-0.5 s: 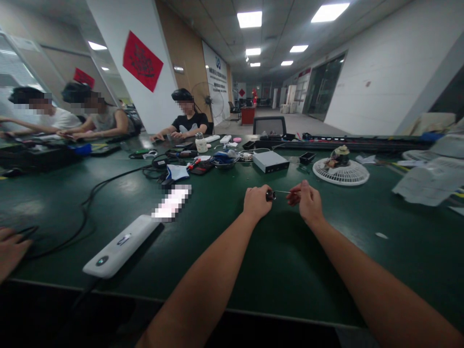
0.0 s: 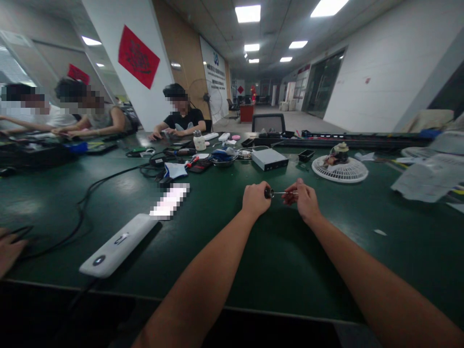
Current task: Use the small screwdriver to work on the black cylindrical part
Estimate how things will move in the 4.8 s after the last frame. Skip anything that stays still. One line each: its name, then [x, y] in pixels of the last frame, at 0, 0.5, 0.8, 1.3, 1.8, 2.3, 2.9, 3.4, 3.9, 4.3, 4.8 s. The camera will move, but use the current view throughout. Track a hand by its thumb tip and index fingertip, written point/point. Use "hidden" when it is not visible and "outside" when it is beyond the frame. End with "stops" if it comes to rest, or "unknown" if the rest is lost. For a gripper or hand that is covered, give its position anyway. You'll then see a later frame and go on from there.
small red-handled screwdriver: [288, 193] [287, 193] [286, 193] [287, 195] [295, 192] [292, 193] [292, 189] [286, 193] [283, 187] [280, 198] [282, 201]
left hand: [270, 196]/[270, 190] [269, 196]/[270, 190] [269, 197]/[270, 191] [269, 197]/[271, 191] [273, 196]/[272, 190] [275, 197]/[274, 190] [278, 202]/[278, 194] [273, 204]/[276, 196] [268, 199]/[266, 200] [262, 195]/[262, 194] [267, 198]/[266, 197]
right hand: [298, 177]/[287, 192] [297, 178]/[287, 192] [295, 178]/[286, 190] [295, 178]/[286, 192] [295, 182]/[294, 186] [283, 190]/[283, 186] [283, 191]/[284, 189] [275, 200]/[279, 198] [285, 191]/[280, 179] [277, 197]/[278, 197] [276, 202]/[273, 202]

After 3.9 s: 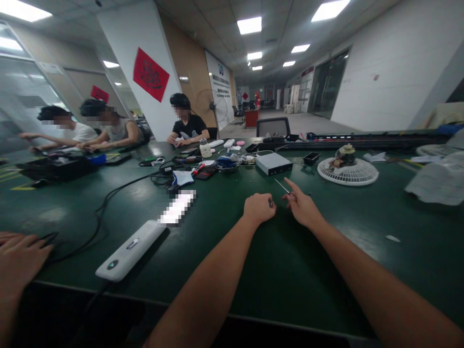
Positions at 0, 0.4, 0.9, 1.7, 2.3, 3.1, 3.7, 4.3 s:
small red-handled screwdriver: [287, 191] [284, 203] [286, 206] [287, 205] [286, 207] [288, 205] [289, 208] [286, 202]
right hand: [289, 196]/[283, 183] [281, 201]/[282, 201] [280, 207]/[278, 206] [281, 206]/[275, 205] [280, 208]/[274, 208] [284, 206]/[279, 205] [284, 208]/[281, 210] [281, 208]/[285, 207]

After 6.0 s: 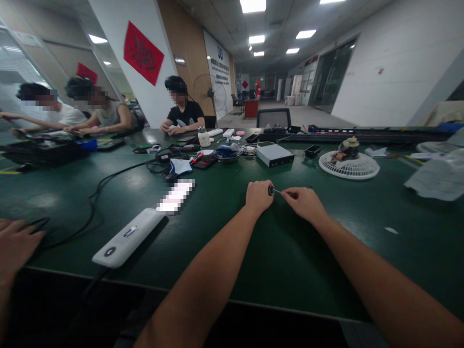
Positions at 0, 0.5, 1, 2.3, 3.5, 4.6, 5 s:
black cylindrical part: [270, 190] [271, 190] [273, 193] [275, 194] stops
small red-handled screwdriver: [287, 194] [288, 195] [289, 195] [290, 194] [288, 195] [296, 188] [295, 190]
left hand: [271, 190]/[272, 190] [269, 190]/[272, 189] [271, 190]/[273, 192] [272, 191]/[275, 194] [279, 196]/[275, 195] [282, 198]/[279, 190] [282, 198]/[282, 192]

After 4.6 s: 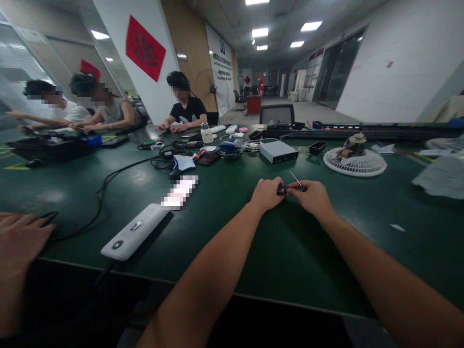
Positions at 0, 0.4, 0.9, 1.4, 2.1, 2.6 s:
small red-handled screwdriver: [300, 185] [299, 186] [293, 187] [292, 192] stops
left hand: [286, 194]/[282, 187] [286, 194]/[286, 189] [276, 186]/[276, 183] stops

